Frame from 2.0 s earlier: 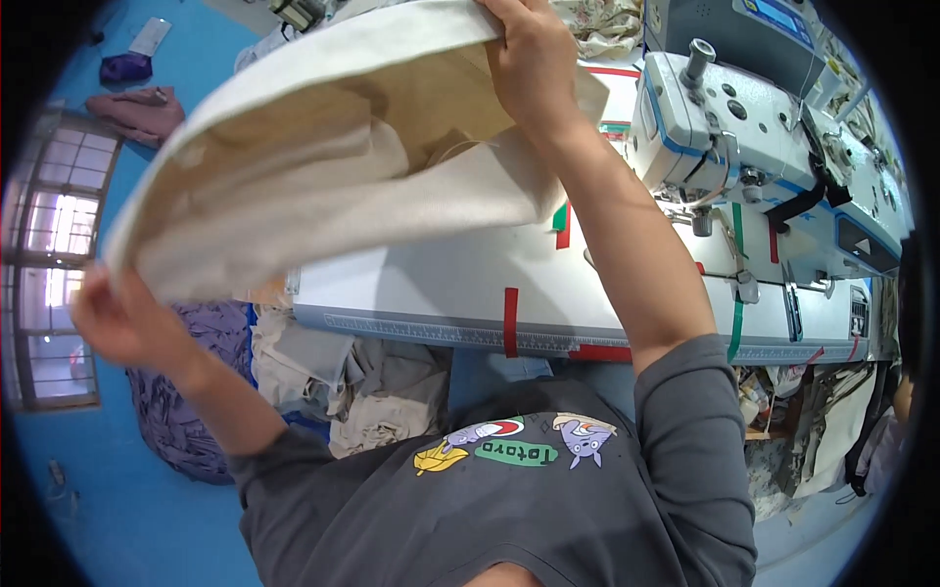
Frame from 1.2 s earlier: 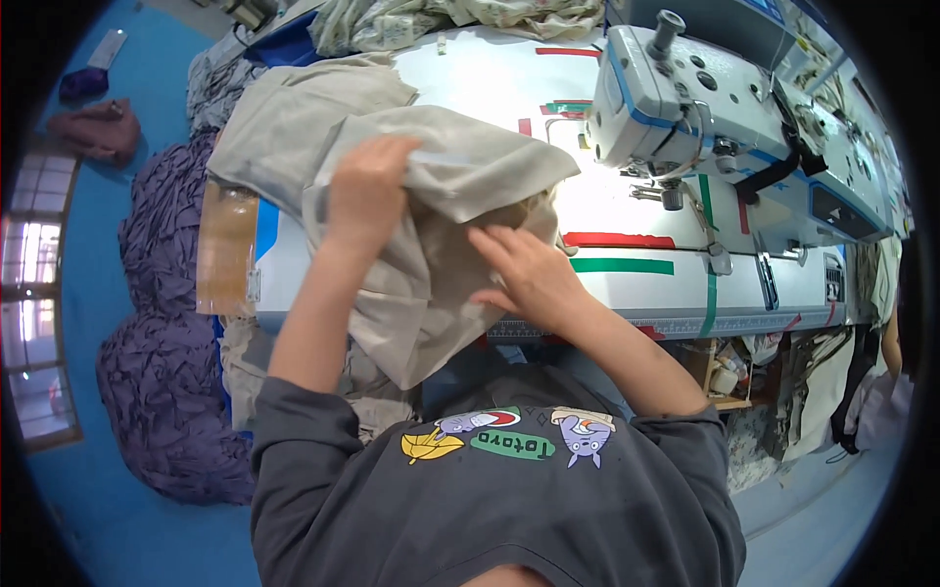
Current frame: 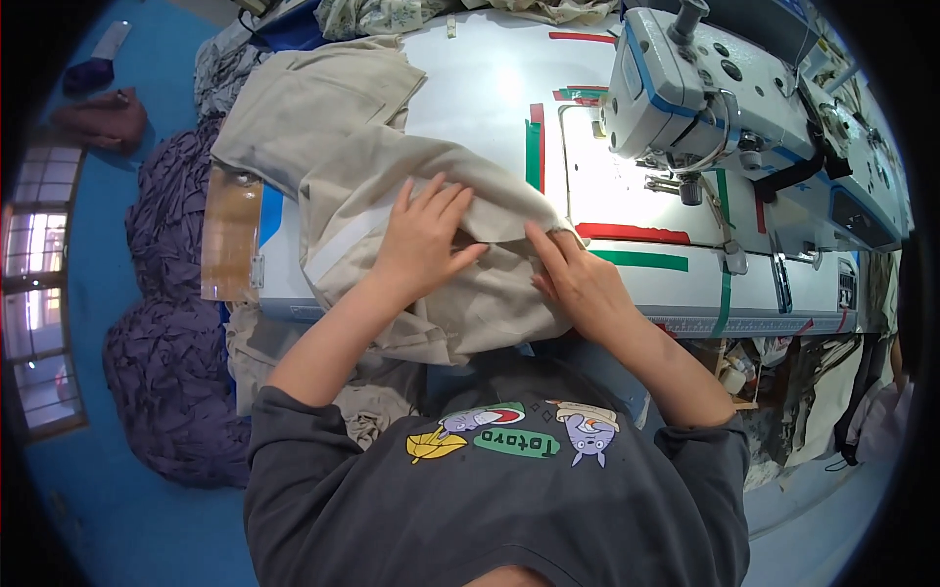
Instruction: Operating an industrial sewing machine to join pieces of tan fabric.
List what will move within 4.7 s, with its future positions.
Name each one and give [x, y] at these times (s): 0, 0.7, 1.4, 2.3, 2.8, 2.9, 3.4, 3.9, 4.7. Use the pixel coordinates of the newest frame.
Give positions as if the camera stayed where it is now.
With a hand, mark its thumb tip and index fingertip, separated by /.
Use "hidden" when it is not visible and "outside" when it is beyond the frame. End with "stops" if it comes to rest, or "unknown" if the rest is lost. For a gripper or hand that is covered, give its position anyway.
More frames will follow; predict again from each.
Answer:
large tan fabric piece with white strip: [433, 249] [472, 236] [516, 225] [503, 207] [499, 197] [499, 203] [488, 204] [488, 203] [486, 196]
left hand: [454, 232]/[468, 190] [554, 145]/[557, 136] [589, 118]/[588, 102] [619, 291]/[631, 226] [597, 273]/[613, 208] [592, 302]/[619, 249] [596, 269]/[591, 260] [600, 272]/[588, 260] [580, 248]/[575, 237]
right hand: [536, 282]/[529, 229] [529, 401]/[484, 357] [630, 217]/[626, 193] [633, 193]/[633, 166] [648, 200]/[639, 177] [641, 207]/[630, 185] [623, 231]/[619, 221] [621, 224]/[624, 218] [618, 208]/[629, 205]

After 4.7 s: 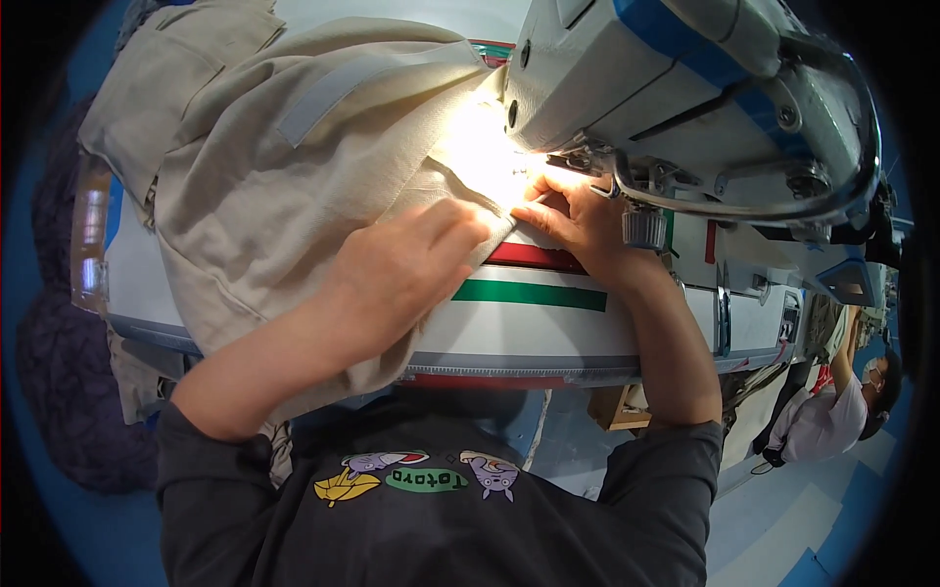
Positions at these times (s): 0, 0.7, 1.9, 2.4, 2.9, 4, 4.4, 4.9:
large tan fabric piece with white strip: [331, 191] [349, 200] [349, 300] [365, 301] [355, 272] [349, 259] [356, 252] [372, 259]
metal swing-arm seam guide: [675, 294] [675, 294] [675, 294] [675, 294] [675, 294] [675, 294] [675, 294] [572, 188]
left hand: [455, 268]/[449, 251] [497, 271]/[520, 211] [418, 265]/[393, 251] [419, 316]/[423, 306] [480, 294]/[511, 278] [464, 283]/[520, 230] [484, 265]/[529, 226] [504, 270]/[530, 267]
right hand: [518, 211]/[534, 207] [542, 180]/[563, 156] [348, 477]/[348, 375] [444, 442]/[440, 428] [662, 293]/[660, 265] [514, 340]/[507, 309] [535, 324]/[532, 305] [577, 209]/[600, 177]

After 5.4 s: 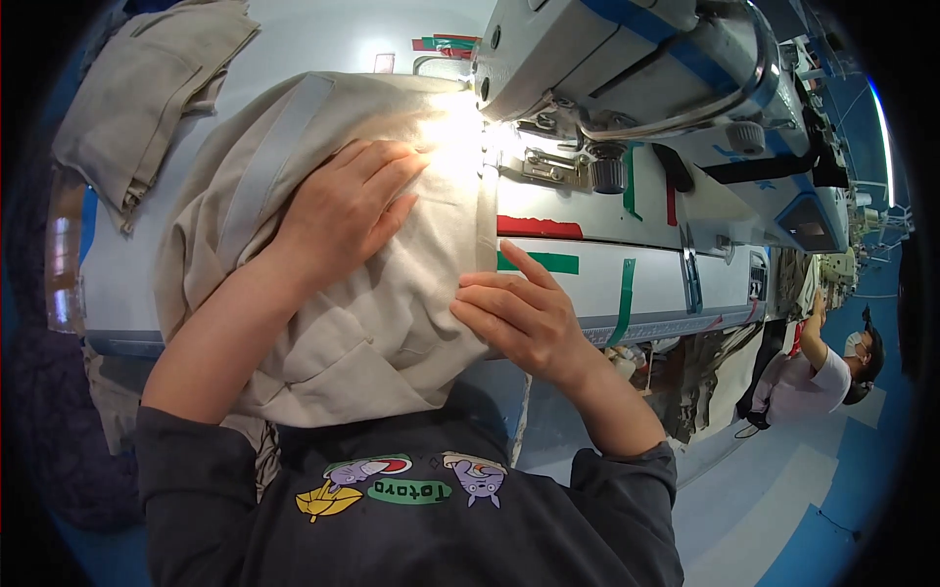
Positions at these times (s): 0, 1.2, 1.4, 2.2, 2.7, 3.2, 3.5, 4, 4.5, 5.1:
large tan fabric piece with white strip: [352, 264] [352, 242] [354, 242] [349, 245] [345, 256] [336, 252] [329, 252] [312, 247] [321, 225] [321, 225]
hemmed tan fabric panel: [147, 100] [147, 100] [147, 100] [147, 100] [147, 100] [147, 100] [127, 83] [140, 97] [87, 365] [316, 335]
left hand: [404, 198]/[421, 163] [406, 154]/[426, 128] [407, 154]/[424, 127] [354, 327]/[381, 247] [143, 146]/[154, 82] [128, 181]/[126, 154] [170, 86]/[189, 48] [126, 88]/[131, 69] [42, 379]/[30, 386] [465, 224]/[445, 184]
right hand: [475, 321]/[456, 308] [481, 278]/[462, 256] [480, 278]/[461, 257] [467, 428]/[476, 433] [480, 402]/[493, 400] [503, 371]/[512, 378] [501, 373]/[508, 379] [436, 379]/[438, 368] [189, 409]/[151, 377] [402, 414]/[409, 421]

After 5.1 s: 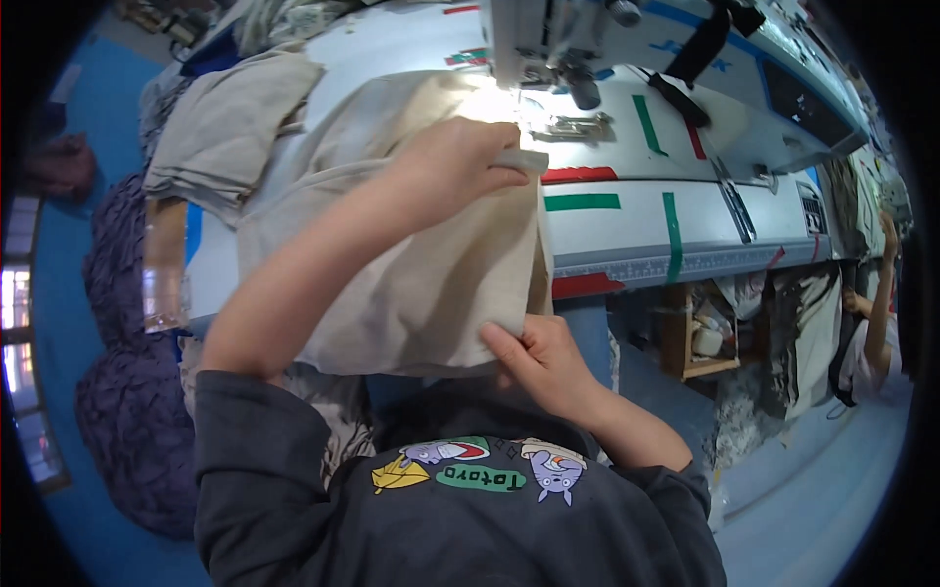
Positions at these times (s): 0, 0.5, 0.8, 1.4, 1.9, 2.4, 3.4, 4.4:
large tan fabric piece with white strip: [389, 120] [414, 126] [417, 125] [413, 129] [416, 132] [422, 128] [419, 128] [409, 138]
hemmed tan fabric panel: [404, 271] [423, 273] [417, 268] [422, 273] [431, 282] stops
left hand: [518, 181]/[497, 153] [504, 194]/[484, 181] [501, 196]/[484, 179] [515, 193]/[499, 179] [513, 201]/[500, 187] [515, 193]/[497, 181] [529, 192]/[506, 173] [528, 182]/[510, 169]
right hand: [478, 337]/[488, 356] [542, 330]/[544, 330] [547, 329]/[532, 329] [558, 345]/[546, 337] [531, 346]/[531, 361] [529, 338]/[556, 364] [548, 342]/[556, 366] [567, 319]/[565, 353]

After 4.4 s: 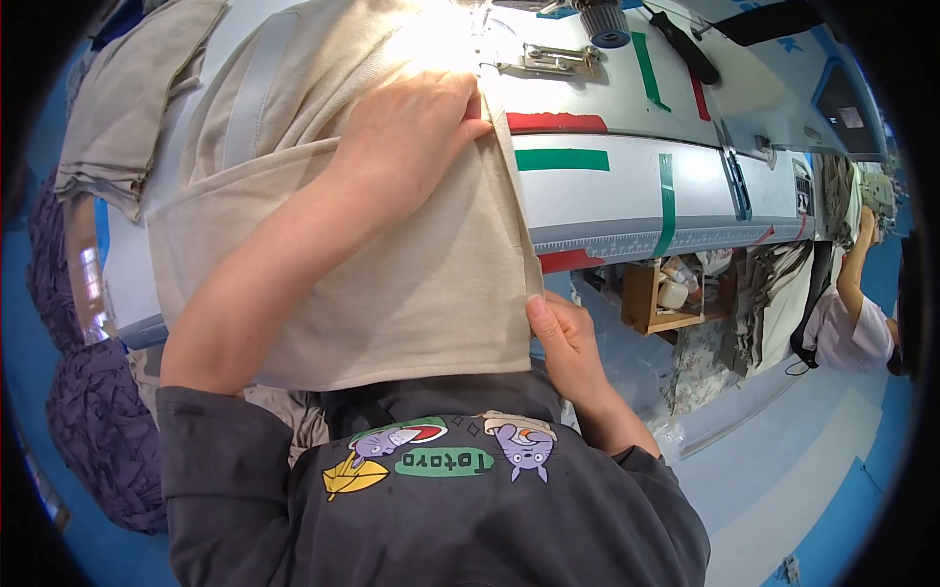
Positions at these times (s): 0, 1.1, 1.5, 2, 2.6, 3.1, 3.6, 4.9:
large tan fabric piece with white strip: [323, 76] [321, 68] [320, 60] [317, 54] [319, 48] [309, 41] [304, 27] [287, 1]
hemmed tan fabric panel: [360, 264] [356, 252] [362, 244] [360, 248] [356, 230] [354, 219] [351, 201] [330, 136]
left hand: [481, 126]/[457, 109] [455, 149]/[487, 116] [451, 133]/[480, 107] [447, 148]/[487, 101] [440, 130]/[481, 81] [439, 109]/[479, 67] [439, 87]/[467, 53] [265, 239]/[310, 180]
right hand: [532, 298]/[527, 330] [521, 287]/[539, 302] [520, 279]/[538, 294] [522, 269]/[541, 287] [520, 257]/[537, 270] [522, 249]/[536, 254] [528, 231]/[532, 225] [414, 318]/[384, 287]

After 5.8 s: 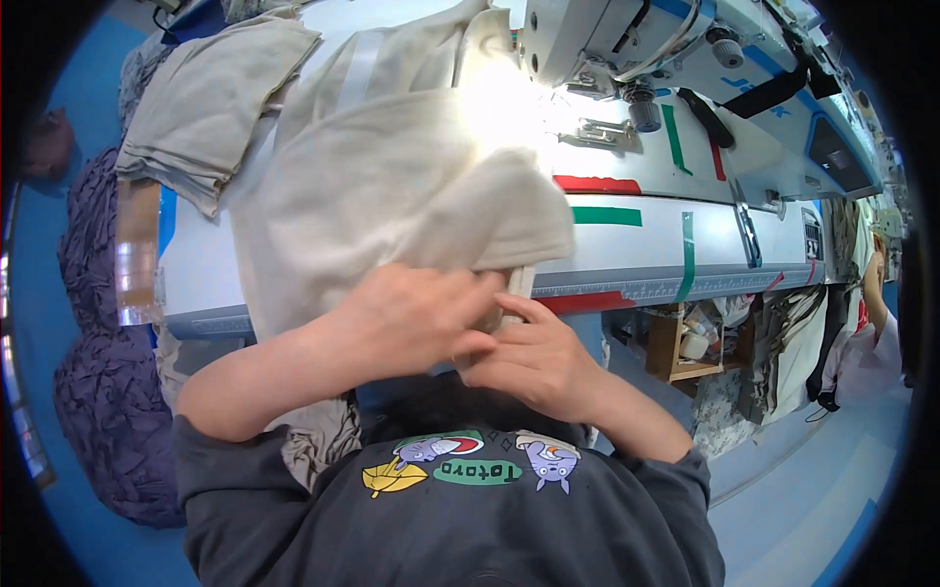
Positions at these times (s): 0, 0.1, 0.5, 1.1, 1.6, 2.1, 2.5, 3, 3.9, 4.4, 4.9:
large tan fabric piece with white strip: [397, 59] [394, 65] [403, 60] [399, 65] [404, 66] [399, 59] [396, 54] [407, 45] [407, 48] [411, 37] [414, 36]
hemmed tan fabric panel: [389, 205] [385, 215] [376, 185] [401, 202] [404, 197] [398, 191] [394, 175] [381, 158] [371, 152] [382, 136] [380, 137]
left hand: [478, 334]/[473, 305] [428, 317]/[402, 297] [469, 254]/[510, 224] [529, 291]/[547, 265] [529, 288]/[557, 263] [530, 282]/[547, 261] [529, 262]/[553, 237] [531, 192]/[551, 159] [521, 176]/[536, 153] [522, 223]/[554, 192] [517, 210]/[548, 181]
right hand: [492, 378]/[478, 372] [519, 378]/[509, 372] [519, 357]/[504, 334] [552, 352]/[541, 333] [570, 322]/[562, 307] [559, 214]/[572, 220] [561, 189]/[572, 195] [560, 179]/[573, 184] [556, 176]/[560, 167] [554, 297]/[554, 277] [559, 261]/[554, 258]

